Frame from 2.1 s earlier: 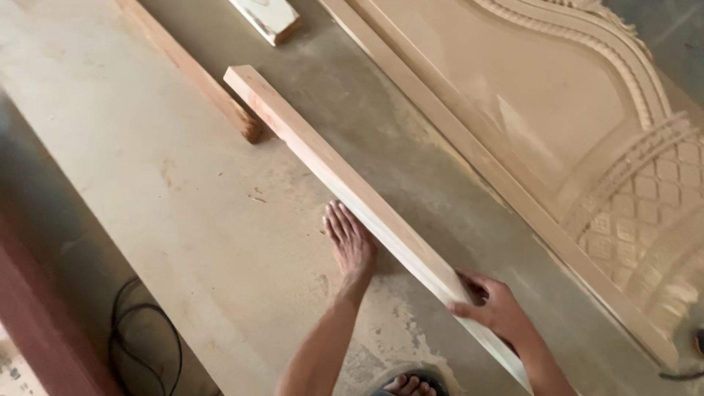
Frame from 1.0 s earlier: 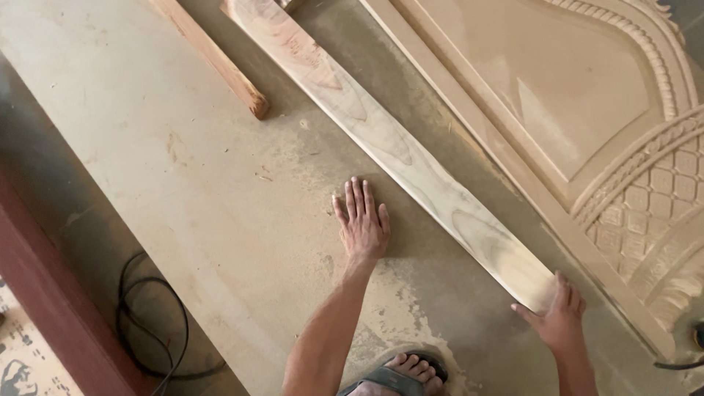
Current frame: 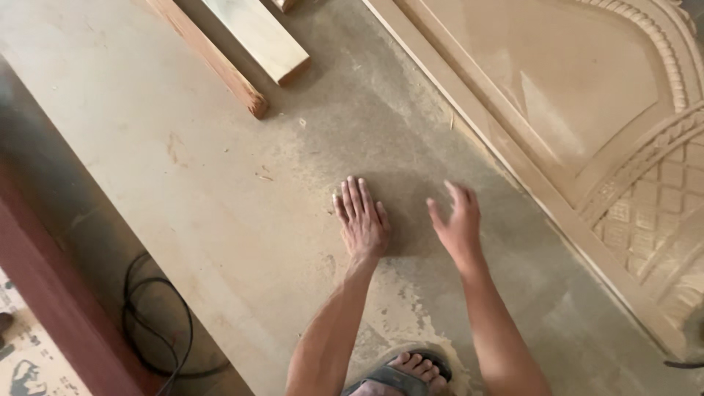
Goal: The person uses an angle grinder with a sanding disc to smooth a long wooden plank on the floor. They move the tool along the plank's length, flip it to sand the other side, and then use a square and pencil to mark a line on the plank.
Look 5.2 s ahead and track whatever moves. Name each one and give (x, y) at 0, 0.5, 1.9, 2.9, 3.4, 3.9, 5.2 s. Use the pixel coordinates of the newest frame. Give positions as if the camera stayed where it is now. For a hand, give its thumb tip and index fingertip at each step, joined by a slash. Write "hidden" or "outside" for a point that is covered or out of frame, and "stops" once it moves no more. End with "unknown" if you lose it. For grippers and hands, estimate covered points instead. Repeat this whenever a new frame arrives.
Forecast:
left hand: (379, 203)/(359, 180) (385, 202)/(366, 179) (388, 201)/(370, 175) (465, 233)/(477, 207) (565, 334)/(586, 313) (563, 333)/(589, 313) (558, 331)/(578, 309)
right hand: (430, 199)/(446, 180) (468, 251)/(486, 233) (474, 250)/(493, 234) (543, 342)/(576, 343) (586, 382)/(619, 388) (595, 379)/(629, 387) (588, 379)/(620, 386)

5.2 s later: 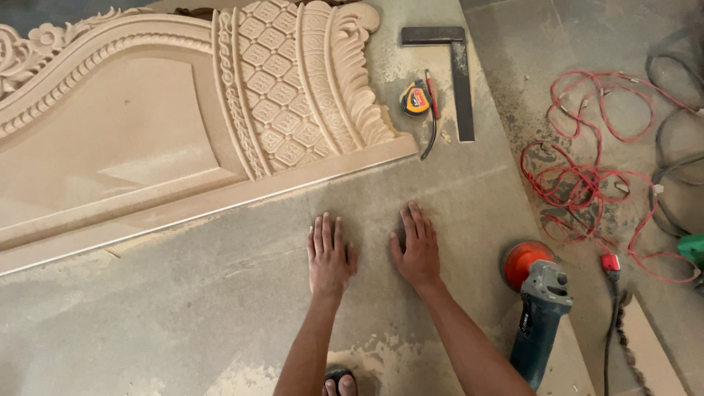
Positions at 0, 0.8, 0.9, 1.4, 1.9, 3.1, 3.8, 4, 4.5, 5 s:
black L-shaped try square: (460, 70) (460, 70) (460, 70) (460, 70) (460, 70) (460, 70) (460, 70) (460, 70) (458, 85) (410, 61)
left hand: (350, 244)/(335, 219) (350, 245)/(336, 220) (350, 245)/(336, 220) (367, 235)/(357, 206) (382, 207)/(361, 178) (379, 210)/(359, 182) (379, 211)/(360, 183) (379, 210)/(360, 182) (384, 215)/(365, 186) (376, 212)/(358, 183)
right hand: (394, 235)/(405, 210) (394, 236)/(405, 211) (394, 236)/(405, 211) (391, 227)/(403, 206) (384, 146)/(392, 143) (378, 134)/(383, 131) (414, 158)/(422, 144) (398, 114)/(422, 87) (454, 127)/(474, 105) (411, 99)/(419, 102)

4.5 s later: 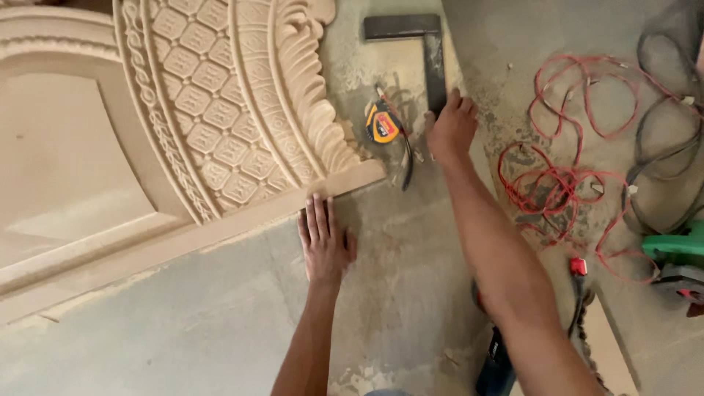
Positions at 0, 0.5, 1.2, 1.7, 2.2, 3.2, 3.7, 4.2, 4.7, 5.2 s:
black L-shaped try square: (435, 66) (377, 43) (239, 110) stops
yellow and black tape measure: (383, 125) (383, 125) (387, 132) (390, 136) (395, 162) (230, 180) stops
red pencil: (392, 108) hidden hidden (378, 124) (373, 140) (278, 187) (159, 246) stops
left hand: (350, 233)/(327, 202) (341, 229)/(319, 200) (351, 239)/(329, 209) (350, 239)/(328, 209) (351, 237)/(329, 207) (323, 229)/(296, 200) (295, 271)/(259, 249) outside outside outside
right hand: (428, 116)/(452, 91) (379, 93)/(388, 98) (342, 127)/(351, 101) (384, 148)/(401, 116) (389, 131)/(396, 126) (272, 81)/(276, 81) (263, 231)/(262, 217) (139, 340)/(146, 316) outside outside

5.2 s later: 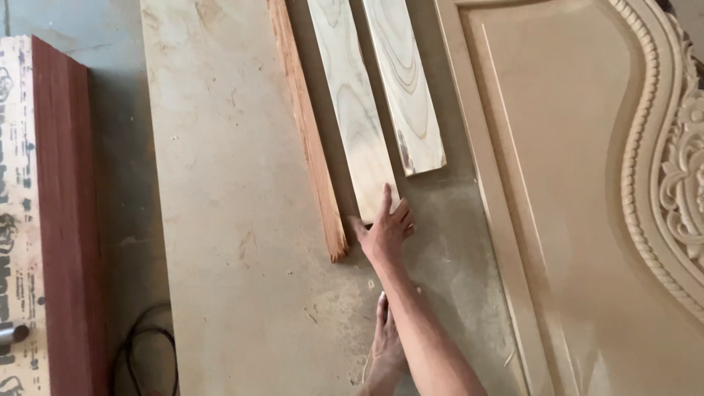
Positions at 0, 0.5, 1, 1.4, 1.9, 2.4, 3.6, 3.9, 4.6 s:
pale wooden plank with pinkish grain: (350, 93) (343, 104) (355, 119) (360, 122) (346, 124) stops
pale wooden plank with a dark knot: (398, 66) (398, 66) (398, 66) (398, 66) (398, 66) (398, 93) outside outside outside
left hand: (427, 334)/(414, 295) (418, 330)/(410, 297) (412, 333)/(410, 300) (414, 330)/(407, 298) (416, 332)/(409, 299) (414, 329)/(406, 297) (466, 384)/(460, 351) outside outside
right hand: (353, 222)/(389, 186) (388, 237)/(367, 224) (411, 242)/(372, 233) (401, 238)/(384, 225) (398, 216)/(416, 192) (394, 183)/(440, 150) outside outside outside

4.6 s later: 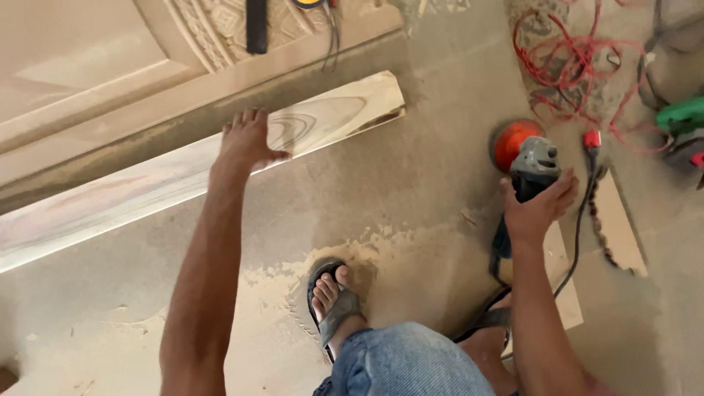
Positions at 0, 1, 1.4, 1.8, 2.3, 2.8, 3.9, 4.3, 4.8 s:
pale wooden plank with a dark knot: (165, 181) (104, 159) (101, 136) (85, 141) (57, 166) (16, 178) (125, 160) (124, 157) (158, 142)
black L-shaped try square: (256, 24) (256, 24) (256, 24) (256, 24) (256, 24) (256, 24) (387, 21) (377, 55) (328, 84)
yellow and black tape measure: (308, 3) (308, 3) (308, 3) (308, 3) outside (150, 35) stops
red pencil: outside outside outside outside outside outside (410, 92) (399, 111) (354, 120)
left hand: (286, 162)/(260, 107) (295, 150)/(269, 109) (272, 113)/(257, 114) (264, 116)/(249, 114) (249, 121)/(234, 121) (236, 122)/(224, 124) (261, 117)/(246, 110) (263, 111)/(247, 97) (306, 98)/(277, 67)
right hand: (502, 178)/(572, 163) (337, 94)/(349, 65) outside outside (268, 6)/outside (162, 27)/outside (399, 106)/(411, 116) (383, 129)/(400, 141) (336, 157)/(355, 164)

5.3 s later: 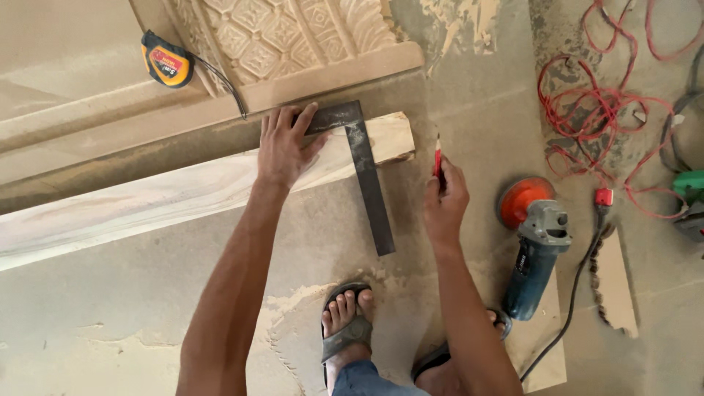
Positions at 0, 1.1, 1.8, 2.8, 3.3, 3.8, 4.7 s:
red pencil: (438, 161) (402, 143) (387, 158) (399, 203) (387, 165) (408, 212) (387, 160)
right hand: (432, 175)/(437, 156) (403, 144)/(396, 124) (380, 154)/(369, 126) (392, 197)/(382, 168) (379, 160)/(369, 134) (399, 206)/(386, 179) (378, 154)/(369, 132)

